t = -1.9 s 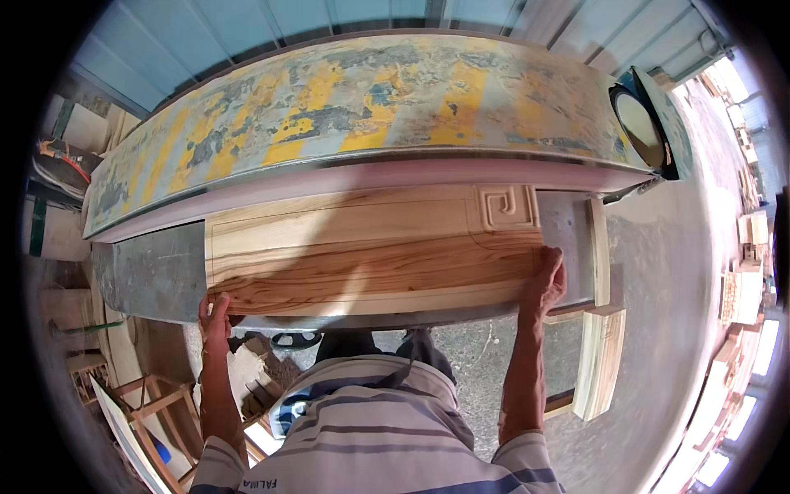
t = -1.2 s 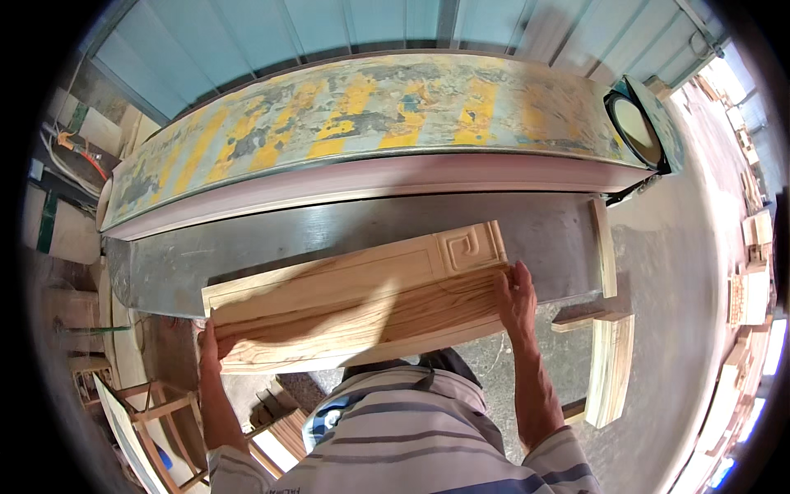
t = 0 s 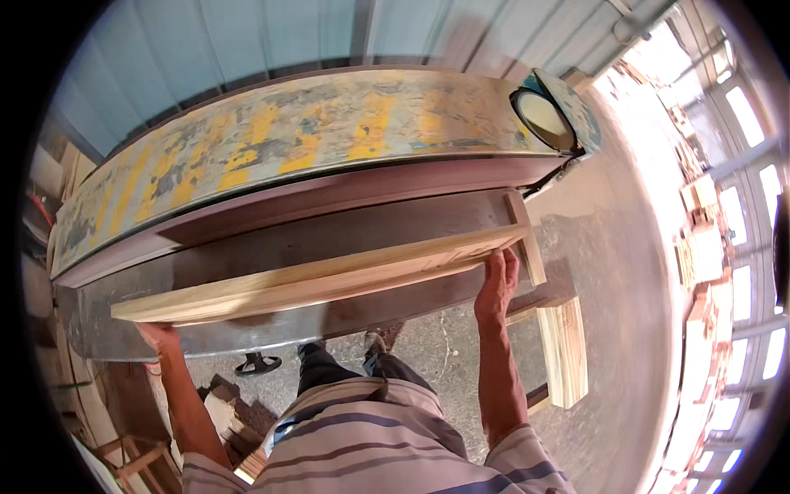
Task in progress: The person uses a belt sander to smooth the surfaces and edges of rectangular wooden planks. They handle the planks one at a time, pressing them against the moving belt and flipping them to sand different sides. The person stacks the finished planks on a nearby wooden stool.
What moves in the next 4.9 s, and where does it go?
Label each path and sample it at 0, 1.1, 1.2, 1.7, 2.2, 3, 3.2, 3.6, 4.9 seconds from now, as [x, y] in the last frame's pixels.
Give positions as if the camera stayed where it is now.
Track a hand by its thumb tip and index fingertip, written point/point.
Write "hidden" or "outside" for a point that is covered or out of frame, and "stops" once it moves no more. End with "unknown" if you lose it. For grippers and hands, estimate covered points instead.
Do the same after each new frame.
wooden plank with carved corner motif: [331, 282] [303, 284] [298, 285] [330, 285] [328, 283] [333, 286] [332, 303] [329, 301] [325, 263]
left hand: [136, 310]/[144, 299] [114, 311]/[124, 294] [115, 308]/[124, 294] [114, 309]/[125, 298] [110, 315]/[122, 303] [143, 317]/[148, 312] [164, 314]/[173, 313] [180, 317]/[179, 317] [187, 327]/[176, 328]
right hand: [500, 253]/[497, 246] [530, 231]/[523, 222] [521, 231]/[525, 217] [384, 294]/[380, 261] [514, 263]/[529, 249] [474, 285]/[472, 280] [476, 292]/[475, 287] [474, 288]/[478, 285] [476, 248]/[474, 248]

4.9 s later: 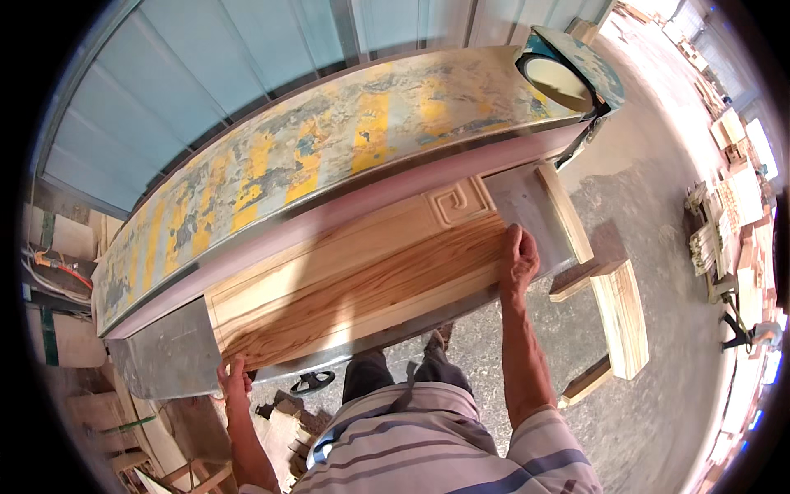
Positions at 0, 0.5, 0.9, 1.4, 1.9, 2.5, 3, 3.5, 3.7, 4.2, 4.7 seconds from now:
wooden plank with carved corner motif: [360, 274] [315, 283] [365, 258] [340, 260] [356, 265] [331, 288] [342, 341] [327, 321] [307, 314] [344, 299] [350, 311]
left hand: [237, 357]/[228, 359] [211, 355]/[213, 356] [248, 339]/[250, 347] [226, 338]/[234, 341] [248, 339]/[235, 342] [219, 360]/[215, 359] [215, 393]/[225, 392] [183, 374]/[191, 362] [187, 356]/[191, 340] [197, 349]/[205, 334] [172, 377]/[181, 358]
right hand: [515, 231]/[513, 230] [438, 252]/[443, 249] [494, 226]/[496, 226] [451, 238]/[456, 237] [528, 212]/[522, 211] [486, 247]/[488, 240] [480, 295]/[490, 284] [505, 267]/[507, 253] [515, 244]/[514, 227] [559, 230]/[550, 210] [564, 220]/[544, 208]

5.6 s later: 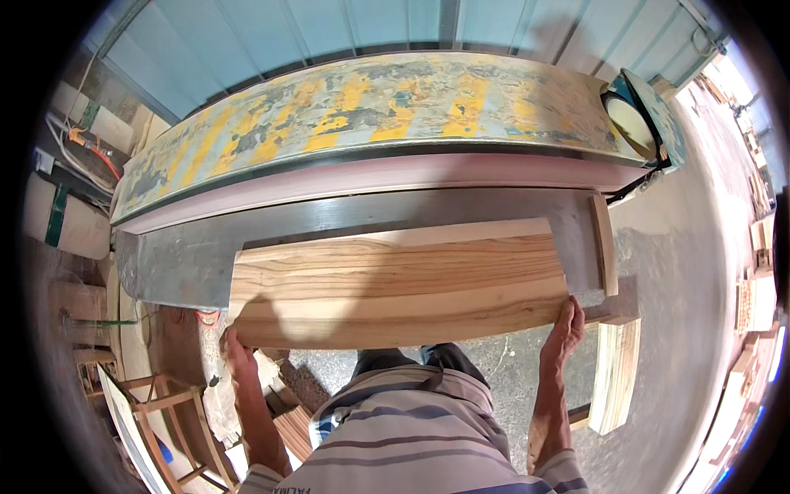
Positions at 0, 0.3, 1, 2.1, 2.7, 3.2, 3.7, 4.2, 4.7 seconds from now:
wooden plank with carved corner motif: [401, 284] [396, 281] [396, 276] [388, 244] [366, 243] [411, 242] [383, 245] [389, 242] [395, 243]
left hand: [228, 329]/[228, 325] [241, 326]/[240, 321] [254, 321]/[247, 320] [252, 283]/[242, 282] [218, 280]/[214, 284] [271, 287]/[256, 284] [237, 284]/[227, 285] [235, 283]/[227, 287] [256, 282]/[242, 285]
right hand: [572, 305]/[571, 296] [560, 301]/[561, 294] [562, 275]/[563, 270] [564, 247]/[557, 245] [510, 251]/[512, 251] [586, 242]/[576, 242] [545, 248]/[538, 248] [546, 247]/[542, 248] [572, 241]/[558, 243]

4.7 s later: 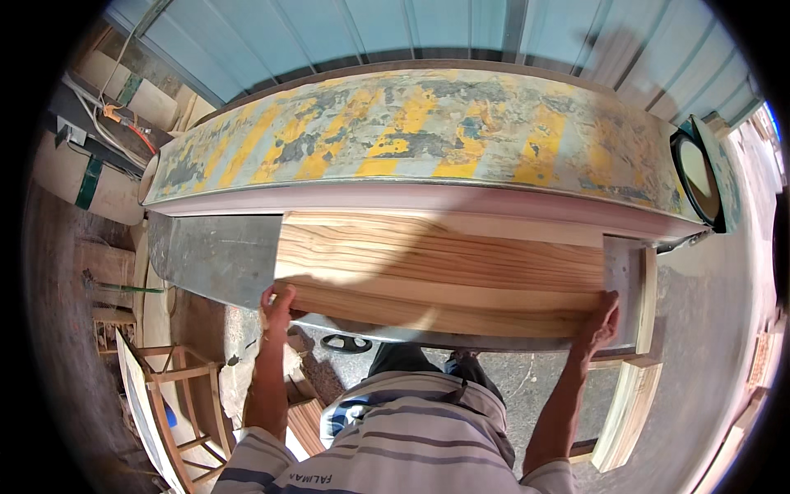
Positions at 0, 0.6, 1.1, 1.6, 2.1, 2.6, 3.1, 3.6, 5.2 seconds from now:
wooden plank with carved corner motif: [442, 273] [456, 272] [433, 269] [445, 268] [440, 270] [459, 274] [443, 271] [408, 299] [384, 300]
left hand: [291, 288]/[277, 287] [307, 294]/[292, 292] [266, 283]/[258, 284] [279, 287]/[270, 286] [295, 290]/[283, 289] [295, 290]/[284, 289] [296, 290]/[281, 288] [253, 317]/[249, 314] [238, 274]/[249, 262]
right hand: [617, 295]/[603, 292] [632, 293]/[621, 291] [587, 294]/[582, 292] [606, 294]/[594, 294] [622, 293]/[610, 290] [625, 290]/[610, 291] [623, 294]/[610, 292] [572, 321]/[567, 317] [660, 301]/[654, 278]

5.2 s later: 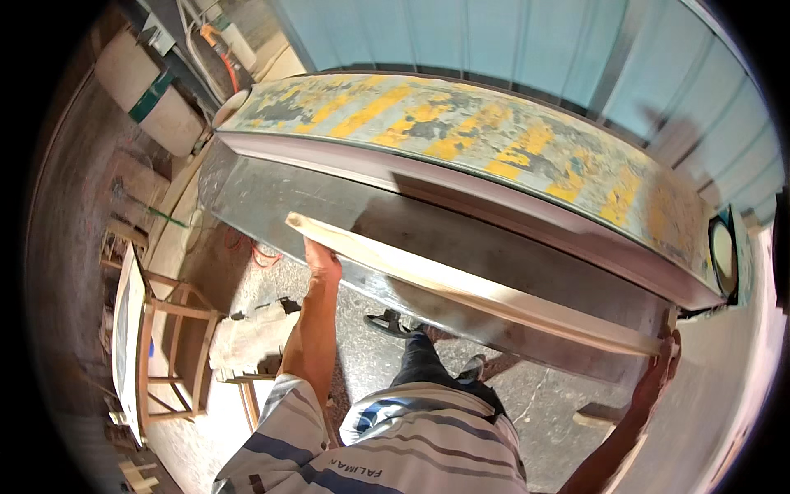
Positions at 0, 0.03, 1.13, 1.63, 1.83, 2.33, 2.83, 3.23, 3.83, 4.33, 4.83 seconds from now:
wooden plank with carved corner motif: [463, 288] [462, 288] [501, 299] [491, 295] [504, 296] [515, 303] [510, 296] [478, 297] [500, 340] [494, 347] [474, 345]
left hand: [305, 226]/[318, 219] [305, 228]/[318, 223] [286, 212]/[292, 211] [287, 213]/[295, 204] [290, 208]/[301, 201] [280, 209]/[289, 199] [308, 219]/[309, 205] [289, 223]/[301, 212] [336, 287]/[353, 277] [367, 343]/[378, 334] [329, 331]/[345, 322]
right hand: [680, 346]/[676, 329] [679, 345]/[676, 329] [681, 347]/[673, 326] [574, 350]/[601, 323] [451, 323]/[465, 288] [586, 343]/[608, 324] [674, 369]/[679, 354] [681, 337]/[673, 320] [659, 380]/[654, 362] [604, 391]/[591, 387] [590, 398]/[580, 405]

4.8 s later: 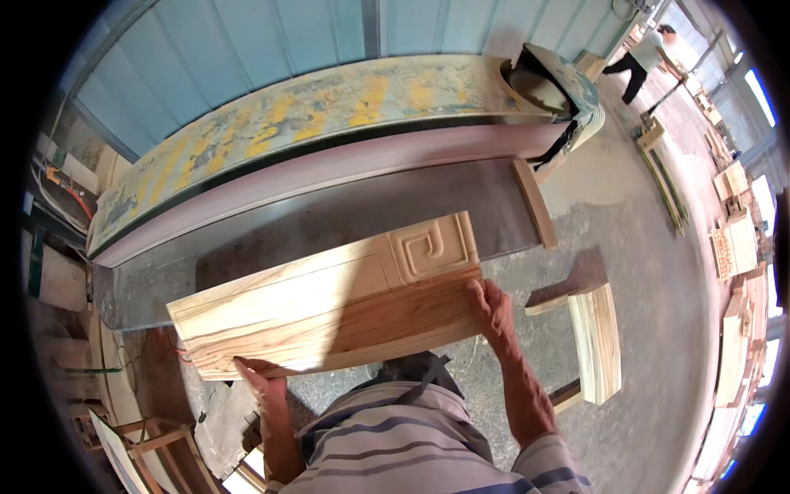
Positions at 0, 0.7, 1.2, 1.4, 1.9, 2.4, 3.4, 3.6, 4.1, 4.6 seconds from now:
wooden plank with carved corner motif: [333, 303] [276, 324] [441, 296] [498, 360] [540, 369] [578, 378] [572, 381] [567, 379] [570, 376] [585, 386]
left hand: [232, 364]/[242, 350] [160, 330]/[176, 290] [370, 348]/[360, 319] [434, 366]/[430, 342] [486, 370]/[485, 347] [523, 366]/[529, 346] [521, 355]/[531, 341] [522, 357]/[530, 344] [525, 350]/[536, 336] [543, 354]/[551, 335]
right hand: [472, 282]/[476, 296] [523, 341]/[496, 327] [581, 359]/[565, 325] [617, 377]/[595, 338] [618, 372]/[606, 363] [614, 399]/[638, 381] [607, 406]/[623, 400] [597, 406]/[612, 397] [604, 399]/[618, 397] [631, 429]/[640, 429]

